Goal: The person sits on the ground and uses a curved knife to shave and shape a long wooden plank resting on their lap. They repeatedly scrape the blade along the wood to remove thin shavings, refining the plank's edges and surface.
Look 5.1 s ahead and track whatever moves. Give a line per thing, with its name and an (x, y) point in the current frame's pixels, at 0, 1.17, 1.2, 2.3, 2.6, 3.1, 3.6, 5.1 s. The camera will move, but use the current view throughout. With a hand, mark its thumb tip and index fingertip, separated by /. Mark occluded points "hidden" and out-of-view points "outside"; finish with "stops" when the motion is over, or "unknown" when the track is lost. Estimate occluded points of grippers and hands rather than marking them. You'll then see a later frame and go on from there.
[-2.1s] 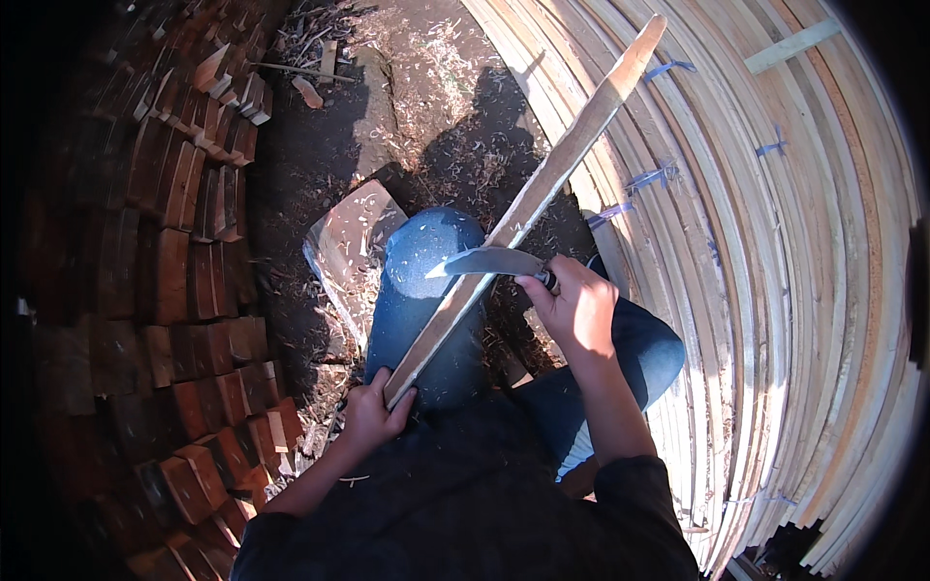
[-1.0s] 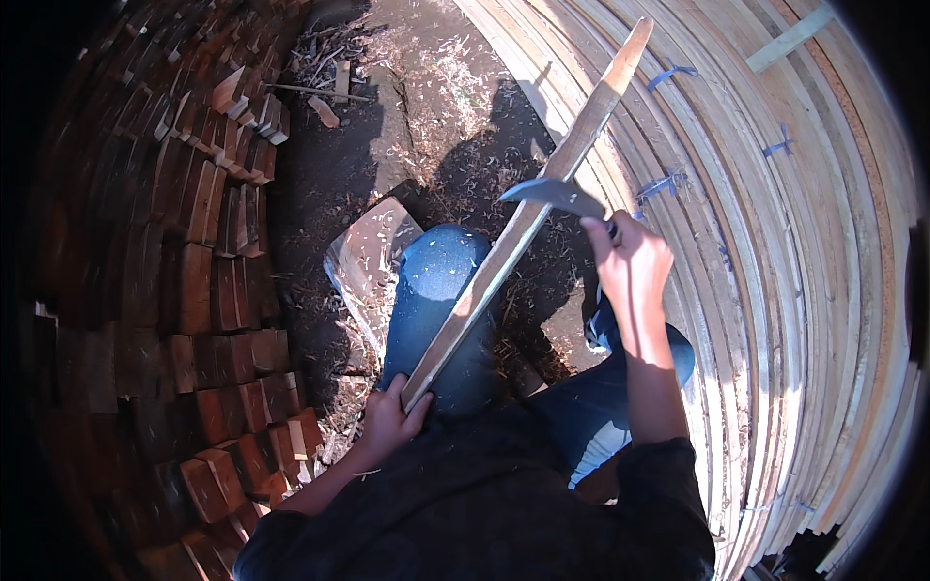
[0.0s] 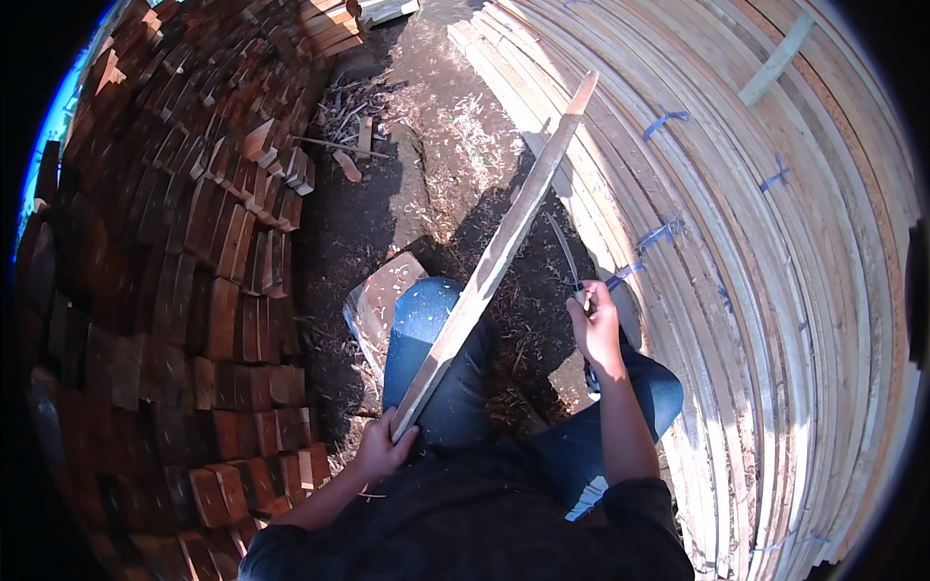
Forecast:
long wooden plank: (496, 261) (500, 287) (499, 288) (532, 279) (533, 286) (534, 280) (530, 279) (520, 267)
curved knife: (570, 261) (611, 245) (611, 245) (532, 307) (578, 263) (578, 255) (595, 234) (526, 288)
left hand: (415, 428)/(407, 420) (417, 443)/(392, 422) (416, 440)/(389, 415) (446, 406)/(428, 397) (449, 409)/(432, 405) (446, 409)/(429, 405) (446, 407)/(428, 404) (438, 401)/(420, 396)
right hand: (573, 298)/(580, 286) (607, 285)/(602, 284) (607, 286)/(602, 285) (562, 337)/(582, 330) (597, 293)/(621, 296) (593, 279)/(621, 275) (606, 265)/(629, 274) (554, 281)/(582, 273)

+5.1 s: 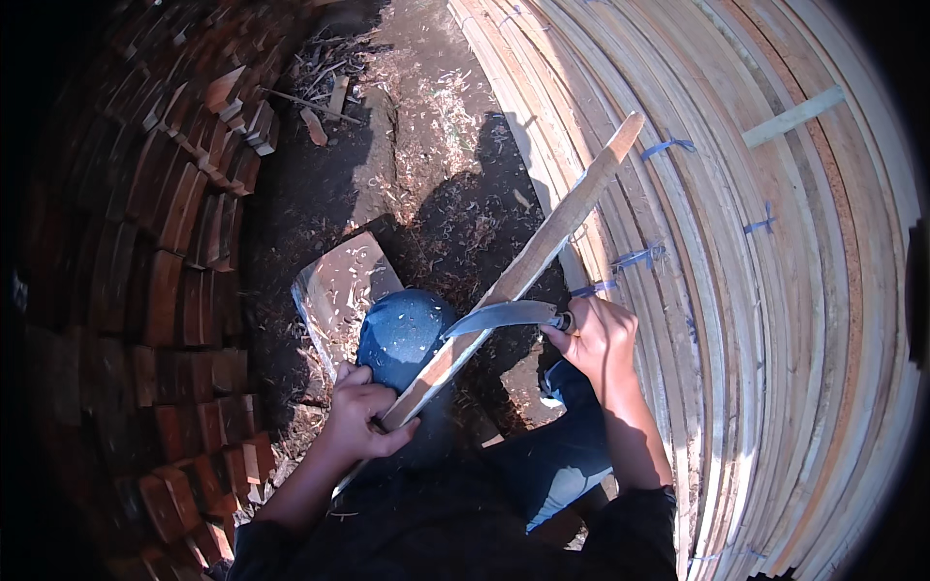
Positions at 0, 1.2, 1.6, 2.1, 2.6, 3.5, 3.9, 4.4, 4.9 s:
long wooden plank: (511, 286) (502, 283) (504, 283) (507, 277) (509, 281) (502, 267) (501, 272) (506, 278) (510, 282)
curved knife: (517, 314) (503, 333) (501, 355) (519, 306) (559, 322) (522, 295) (495, 321) (509, 316) (481, 345)
right hand: (550, 311)/(581, 307) (498, 372)/(521, 355) (509, 397)/(518, 383) (539, 341)/(553, 328) (565, 363)/(579, 349) (551, 325)/(565, 309) (516, 351)/(537, 334) (524, 333)/(550, 319) (498, 359)/(522, 343)

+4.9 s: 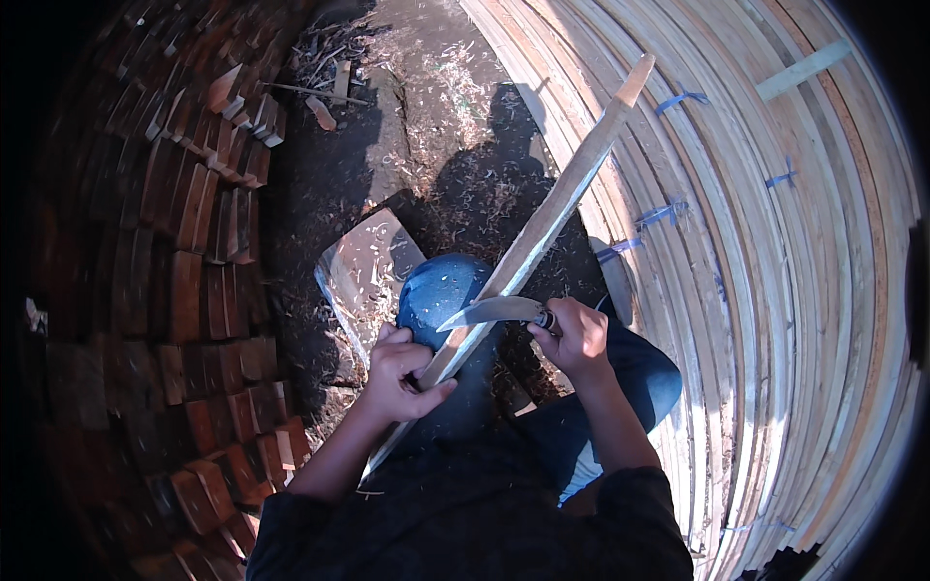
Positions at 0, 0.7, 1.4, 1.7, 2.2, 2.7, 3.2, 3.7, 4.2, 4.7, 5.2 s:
curved knife: (507, 309) (521, 285) (539, 296) (510, 278) (606, 270) (614, 258) (526, 281) (509, 286) (510, 280) (574, 286) (521, 281)
right hand: (525, 323)/(549, 305) (518, 319)/(525, 318) (538, 313)/(548, 320) (520, 313)/(524, 331) (575, 312)/(584, 323) (594, 298)/(593, 307) (537, 320)/(551, 321) (527, 329)/(536, 321) (520, 323)/(532, 310) (558, 313)/(576, 307) (528, 313)/(548, 304)

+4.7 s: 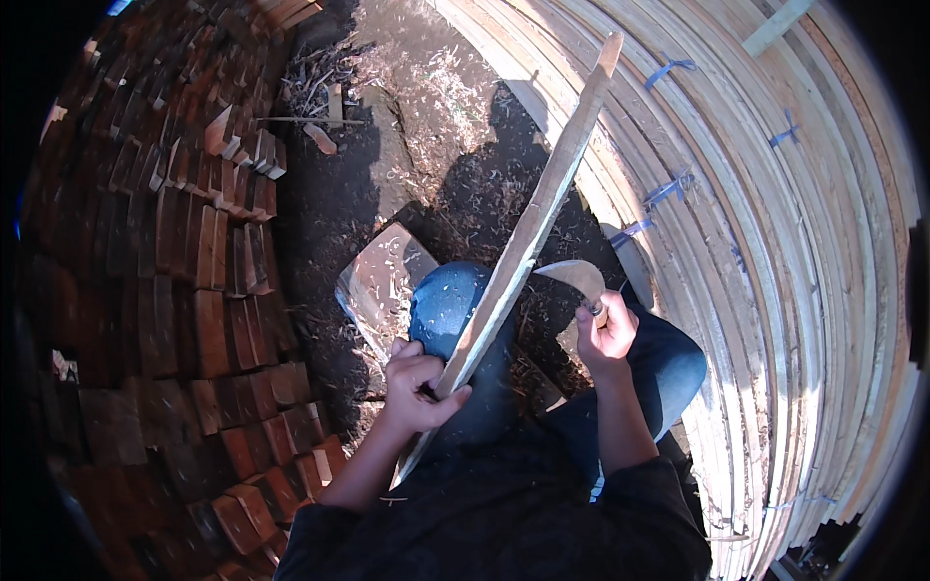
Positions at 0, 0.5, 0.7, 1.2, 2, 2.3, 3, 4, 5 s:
long wooden plank: (529, 237) (531, 236) (531, 236) (531, 230) (528, 230) (529, 230) (547, 241) (554, 251) (558, 253)
curved knife: (580, 277) (526, 280) (614, 261) (538, 280) (665, 234) (563, 285) (561, 274) (562, 267) (526, 288)
right hand: (567, 307)/(584, 299) (537, 311)/(556, 299) (580, 291)/(602, 288) (551, 319)/(560, 311) (632, 279)/(622, 286) (583, 316)/(589, 311) (574, 320)/(585, 303) (562, 324)/(580, 308) (569, 308)/(589, 294)

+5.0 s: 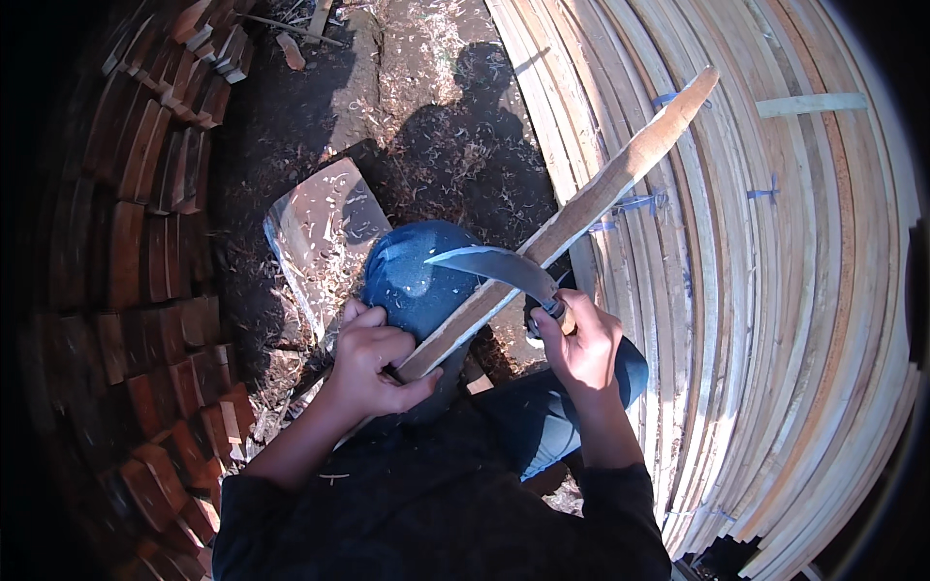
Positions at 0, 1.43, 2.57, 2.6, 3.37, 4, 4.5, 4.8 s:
long wooden plank: (552, 241) (552, 241) (548, 243) (550, 243) (549, 248) (547, 238) (521, 223) (518, 227)
curved knife: (509, 269) (648, 205) (563, 250) (567, 249) (577, 262) (656, 248) (545, 265) (742, 220)
right hand: (551, 302)/(574, 292) (626, 274)/(638, 293) (595, 296)/(621, 308) (595, 300)/(620, 311) (593, 317)/(617, 328) (655, 293)/(664, 314) (571, 298)/(605, 308) (706, 261)/(693, 282)

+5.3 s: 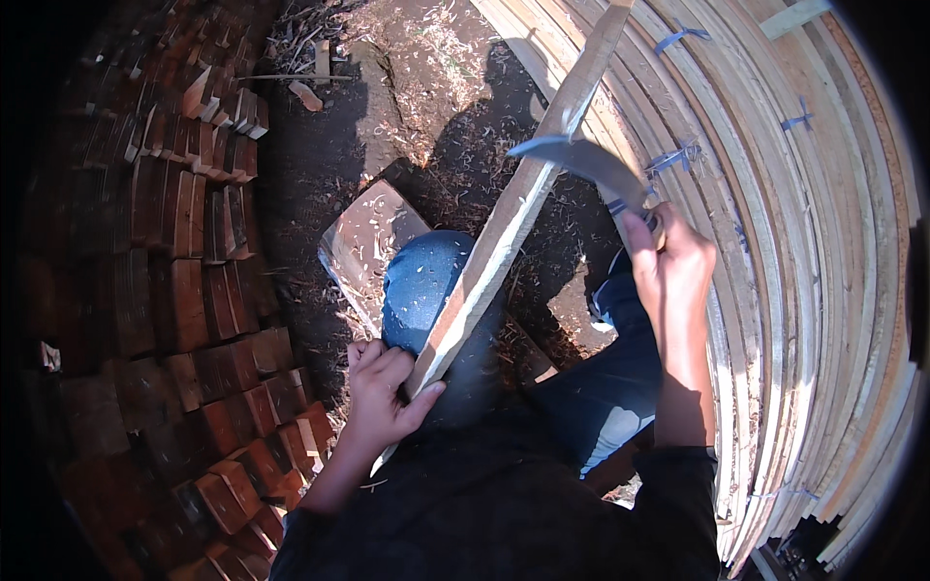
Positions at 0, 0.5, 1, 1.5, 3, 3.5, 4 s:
long wooden plank: (516, 208) (509, 195) (514, 199) (530, 206) (491, 195) (503, 195) (490, 190)
curved knife: (594, 164) (544, 230) (526, 253) (546, 247) (581, 99) (659, 19) (558, 111)
left hand: (440, 390)/(409, 382) (442, 385)/(411, 379) (444, 385)/(421, 383) (447, 386)/(425, 379) (440, 377)/(418, 370) (441, 380)/(425, 370) (437, 383)/(418, 374)
right hand: (636, 216)/(665, 233) (593, 246)/(640, 259) (576, 281)/(624, 289) (589, 271)/(638, 271) (619, 125)/(663, 143) (664, 90)/(695, 126) (609, 135)/(657, 154)

